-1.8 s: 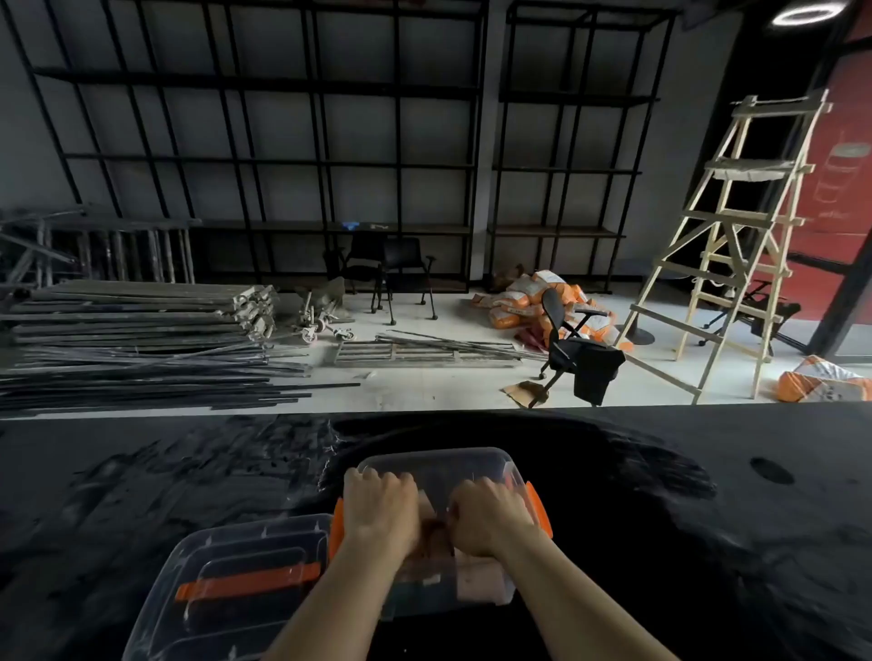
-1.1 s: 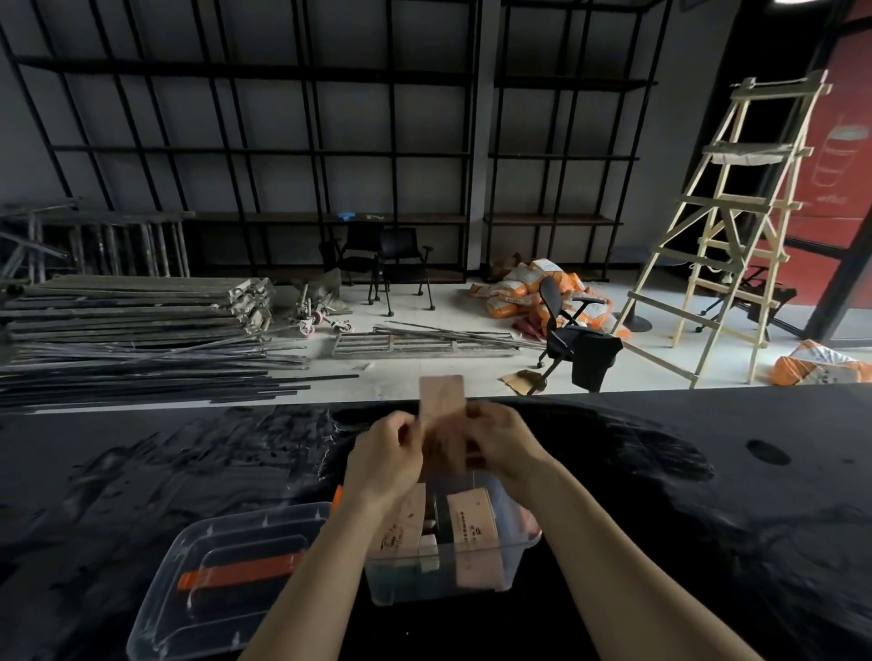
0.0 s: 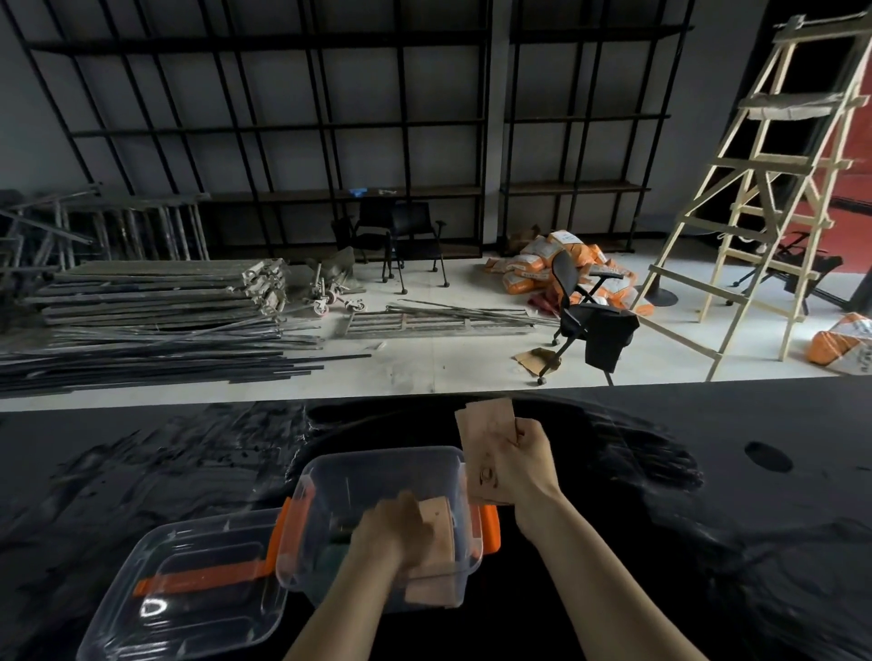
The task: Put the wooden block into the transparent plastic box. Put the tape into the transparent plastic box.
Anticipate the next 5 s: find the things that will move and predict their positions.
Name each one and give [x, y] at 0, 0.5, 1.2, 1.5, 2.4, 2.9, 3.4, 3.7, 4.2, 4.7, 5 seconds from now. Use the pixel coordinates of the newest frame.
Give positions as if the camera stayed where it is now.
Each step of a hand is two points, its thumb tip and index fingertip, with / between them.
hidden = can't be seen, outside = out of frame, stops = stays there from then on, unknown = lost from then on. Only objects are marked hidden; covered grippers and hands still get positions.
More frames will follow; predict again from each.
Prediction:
flat wooden block: [490, 450] [477, 463] [403, 382] [413, 392] [380, 382] [406, 449] [440, 547] [440, 550] [429, 552] stops
flat wooden block: [433, 548] [433, 505] hidden hidden hidden hidden hidden hidden hidden hidden hidden
left hand: [429, 516]/[410, 513] [408, 484]/[393, 468] [407, 387]/[407, 379] [398, 372]/[396, 361] [395, 382]/[390, 374] [403, 429]/[397, 427] [420, 489]/[419, 491] [424, 553]/[428, 533] [427, 511]/[418, 511] [420, 537]/[435, 523] [390, 522]/[388, 520]
right hand: [497, 442]/[502, 427] [485, 444]/[480, 441] [421, 422]/[422, 414] [442, 386]/[440, 379] [431, 391]/[410, 414] [436, 387]/[439, 394] [441, 476]/[451, 475] [457, 463]/[453, 473] [458, 454]/[455, 467] [456, 454]/[454, 466] [434, 461]/[436, 426]

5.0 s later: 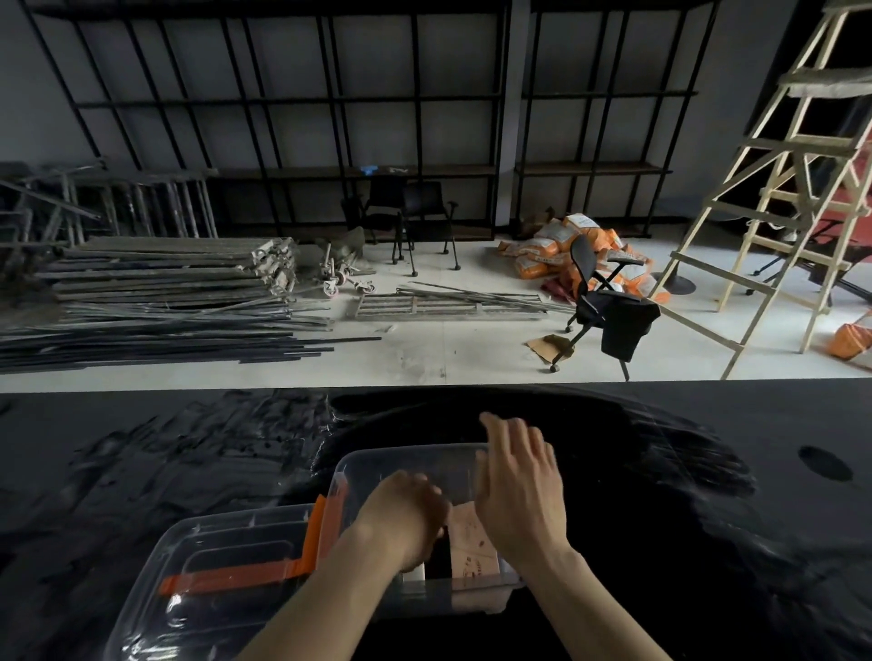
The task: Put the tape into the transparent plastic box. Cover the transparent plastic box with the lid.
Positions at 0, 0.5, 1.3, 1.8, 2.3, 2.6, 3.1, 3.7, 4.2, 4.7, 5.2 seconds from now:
clear lid with orange handle: [225, 578] [225, 578] [225, 578] [225, 578] [225, 578] [212, 560] [157, 517] [408, 388] [426, 380] [422, 478] [431, 508]
dark round jar: [378, 521] [382, 505] [382, 505] [379, 505] [381, 500] stops
left hand: [431, 526]/[427, 523] [348, 511]/[364, 502] [335, 482]/[338, 455] [337, 475]/[340, 452] [141, 539]/[138, 517] [139, 542]/[110, 549] [12, 550]/[26, 530] [305, 393]/[307, 374] [310, 377]/[320, 368] [359, 467]/[320, 440] [359, 487]/[339, 471]
right hand: [480, 464]/[481, 426] [457, 547]/[453, 540] [385, 560]/[400, 545] [380, 478]/[382, 518] [184, 501]/[187, 507] [183, 556]/[270, 506] [232, 506]/[231, 471] [481, 387]/[497, 372] [536, 341]/[521, 363] [489, 453]/[499, 440] [510, 489]/[523, 466]

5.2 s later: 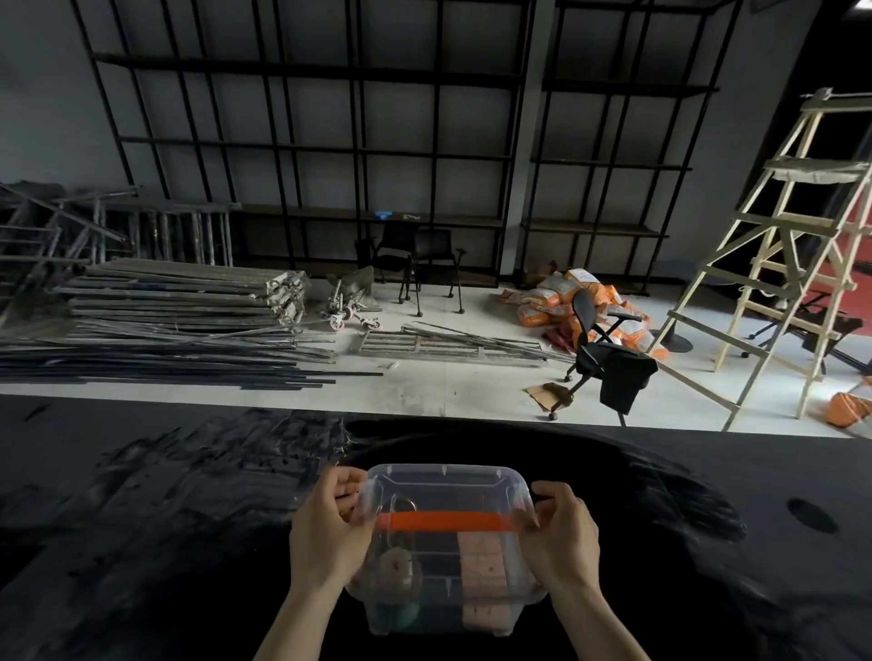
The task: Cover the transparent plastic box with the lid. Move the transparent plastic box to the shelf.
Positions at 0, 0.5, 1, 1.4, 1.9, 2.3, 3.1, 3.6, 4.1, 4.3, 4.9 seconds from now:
transparent plastic box with orange latches: [441, 562] [440, 538] [441, 535] [445, 532] [592, 519] outside hidden hidden hidden hidden hidden
clear lid with orange handle: [443, 525] [440, 508] [441, 507] [443, 506] [585, 491] [855, 629] hidden hidden hidden hidden hidden
left hand: [383, 495]/[365, 480] [380, 492]/[343, 479] [379, 494]/[358, 483] [378, 475]/[376, 467] [531, 469]/[515, 439] [762, 551]/[750, 514] unknown
right hand: [518, 509]/[530, 489] [516, 489]/[552, 483] [519, 497]/[533, 478] [519, 468]/[515, 476] [682, 468]/[665, 473] outside unknown

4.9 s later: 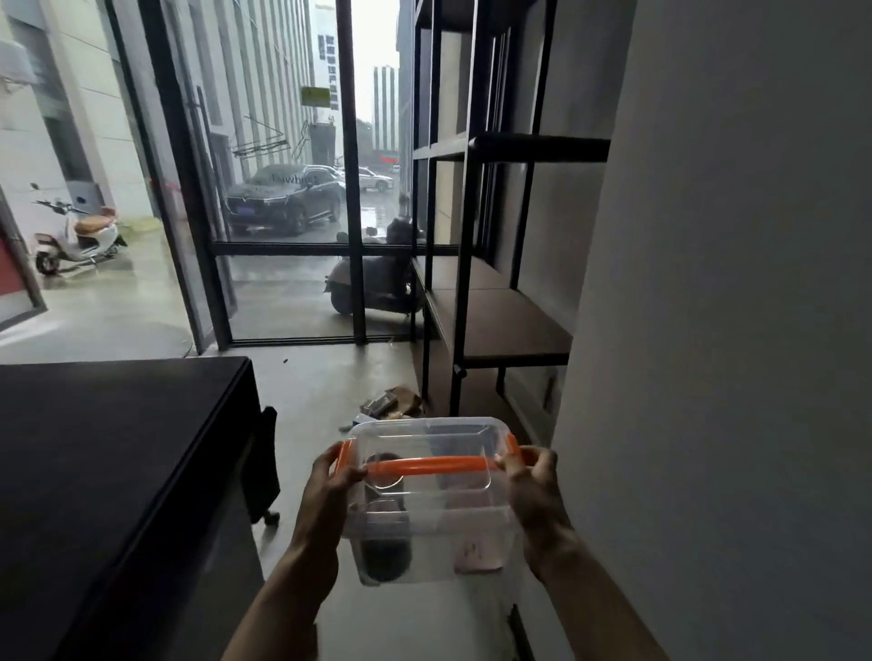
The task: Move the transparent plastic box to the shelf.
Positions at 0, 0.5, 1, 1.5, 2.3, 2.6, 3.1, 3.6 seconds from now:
transparent plastic box with orange latches: [429, 502] [408, 365] [377, 292] [373, 265] [445, 259] [465, 271] [469, 295] [468, 300]
clear lid with orange handle: [428, 467] [407, 349] [375, 283] [373, 258] [447, 255] [468, 269] [472, 293] [471, 298]
left hand: [368, 467]/[355, 440] [373, 344]/[358, 339] [351, 280]/[341, 278] [354, 253]/[345, 253] [435, 253]/[437, 248] [456, 267]/[464, 261] [460, 289]/[472, 288] [462, 294]/[473, 289]
right hand: [505, 444]/[513, 449] [446, 330]/[453, 340] [402, 268]/[408, 276] [394, 247]/[398, 254] [458, 255]/[465, 257] [478, 269]/[485, 274] [476, 296]/[484, 302] [472, 302]/[482, 307]

